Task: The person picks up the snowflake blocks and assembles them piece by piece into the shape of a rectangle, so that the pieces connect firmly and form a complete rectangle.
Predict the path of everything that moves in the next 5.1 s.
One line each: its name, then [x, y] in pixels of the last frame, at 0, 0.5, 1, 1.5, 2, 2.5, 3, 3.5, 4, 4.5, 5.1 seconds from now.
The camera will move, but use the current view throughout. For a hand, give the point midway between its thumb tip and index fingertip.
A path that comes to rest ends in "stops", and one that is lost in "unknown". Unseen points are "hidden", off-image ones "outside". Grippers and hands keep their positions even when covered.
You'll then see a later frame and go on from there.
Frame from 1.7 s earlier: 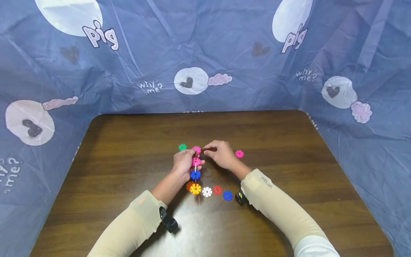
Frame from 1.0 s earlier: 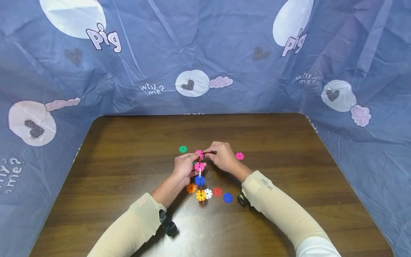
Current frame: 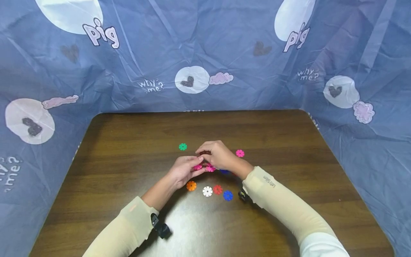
multicolored snowflake block assembly: [213, 169] [196, 151] [198, 152] [210, 162] [212, 163] [214, 163] [211, 163] [209, 160] [201, 164] [211, 176] [208, 180]
brown snowflake block: hidden [209, 167] [209, 176] [194, 145] [193, 147] [195, 149] [196, 148] [192, 146] [192, 148] [196, 154] [199, 156]
white snowflake block: [207, 191] [207, 191] [207, 191] [207, 191] [207, 191] [207, 191] [207, 191] [205, 190] [204, 181] [208, 144] [204, 150]
left hand: [202, 157] [180, 148] [181, 148] [194, 156] [198, 156] [199, 156] [198, 153] [193, 150] [192, 150] [198, 158] [200, 159]
right hand: [197, 152] [203, 167] [205, 173] [195, 143] [194, 145] [195, 147] [198, 145] [206, 186] [201, 177] [205, 142] [203, 148]

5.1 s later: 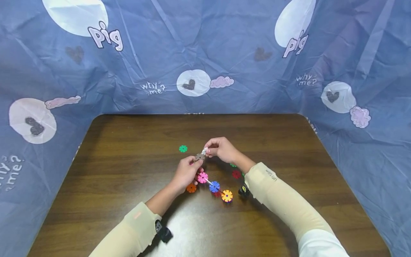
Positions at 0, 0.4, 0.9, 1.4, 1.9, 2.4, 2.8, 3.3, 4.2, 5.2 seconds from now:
white snowflake block: [205, 152] [206, 156] [207, 158] [202, 156] [199, 155] [195, 159] [194, 163] stops
light green snowflake block: [233, 165] [233, 165] [233, 165] [233, 165] [234, 161] [229, 157] [204, 152] [198, 155] [191, 158] [195, 159]
left hand: [200, 161] [200, 165] [202, 166] [199, 161] [197, 162] [196, 166] [196, 163] [197, 166] [195, 167] [199, 168]
right hand: [204, 150] [204, 154] [205, 155] [217, 146] [228, 160] [223, 156] [202, 150] [196, 152] [189, 155] [193, 154]

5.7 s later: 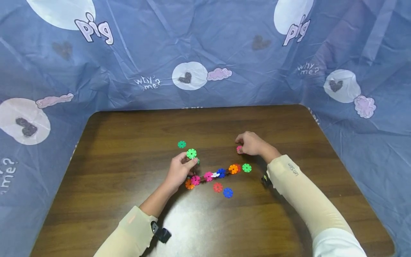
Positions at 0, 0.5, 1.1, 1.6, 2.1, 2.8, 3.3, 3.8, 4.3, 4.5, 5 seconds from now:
pink snowflake block: [240, 149] [226, 148] [200, 150] [200, 151] [200, 151] [196, 151] [200, 151] stops
red snowflake block: [239, 168] [239, 168] [239, 168] [239, 168] [239, 168] [241, 160] [238, 155] [212, 152] [210, 151] stops
left hand: [196, 157] [192, 151] [192, 152] [192, 151] [193, 152] [190, 149] [194, 150] stops
right hand: [233, 145] [222, 147] [197, 151] [195, 151] [221, 148] [236, 159] [232, 153] [209, 148] [208, 147] stops

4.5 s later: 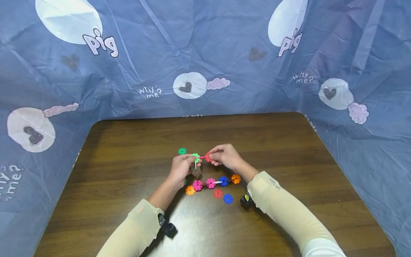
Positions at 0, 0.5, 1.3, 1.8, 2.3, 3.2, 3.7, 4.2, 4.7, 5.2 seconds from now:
red snowflake block: [218, 193] [218, 193] [218, 193] [217, 192] [218, 203] [217, 153] stops
right hand: [207, 154] [206, 151] [213, 185] [219, 191] [217, 202] [214, 154] [213, 156] [212, 155] [221, 155] [224, 195]

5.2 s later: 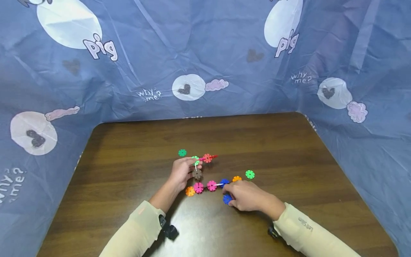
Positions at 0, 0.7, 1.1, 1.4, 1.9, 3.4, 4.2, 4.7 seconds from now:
blue snowflake block: [227, 199] [228, 167] [226, 156] [222, 157] [221, 157] [219, 159] stops
right hand: [224, 195] [225, 168] [223, 154] [220, 154] [218, 154] [218, 156] [227, 154] [245, 173]

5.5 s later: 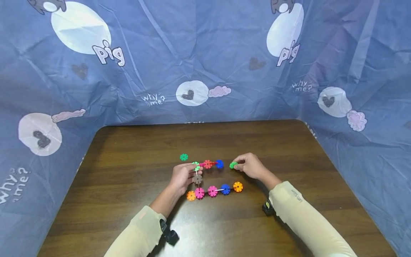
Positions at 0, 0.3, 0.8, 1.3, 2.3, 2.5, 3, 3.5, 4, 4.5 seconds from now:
multicolored snowflake block assembly: [219, 191] [219, 190] [219, 190] [219, 191] [220, 190] [220, 190] [219, 191] [226, 190] [225, 183] [224, 182]
brown snowflake block: [198, 180] [198, 180] [198, 180] [198, 180] [199, 180] [199, 180] [198, 181] [204, 190] [210, 196] [212, 202]
white snowflake block: [197, 173] [197, 174] [197, 174] [197, 174] [198, 173] [199, 174] [198, 175] [201, 181] [204, 192] [206, 200]
light green snowflake block: [196, 166] [196, 167] [196, 167] [196, 166] [198, 167] [198, 167] [198, 169] [197, 175] [196, 190] [198, 201]
red snowflake block: [207, 164] [208, 164] [208, 164] [207, 163] [209, 165] [209, 165] [209, 166] [207, 166] [202, 176] hidden
red snowflake block: [214, 163] [214, 164] [214, 164] [214, 163] [214, 163] [215, 164] [215, 165] [212, 162] [204, 170] hidden
blue snowflake block: [220, 164] [219, 164] [219, 164] [219, 163] [220, 164] [220, 164] [221, 164] [217, 159] [207, 166] [202, 172]
light green snowflake block: [233, 165] [227, 164] [226, 164] [225, 161] [226, 162] [226, 163] [226, 160] [222, 156] [211, 160] [204, 166]
left hand: [197, 163] [197, 164] [197, 164] [197, 163] [198, 164] [198, 164] [199, 165] [197, 168] [200, 173] [204, 173]
right hand: [230, 165] [225, 163] [223, 163] [221, 161] [222, 162] [222, 162] [222, 159] [219, 154] [208, 156] [202, 161]

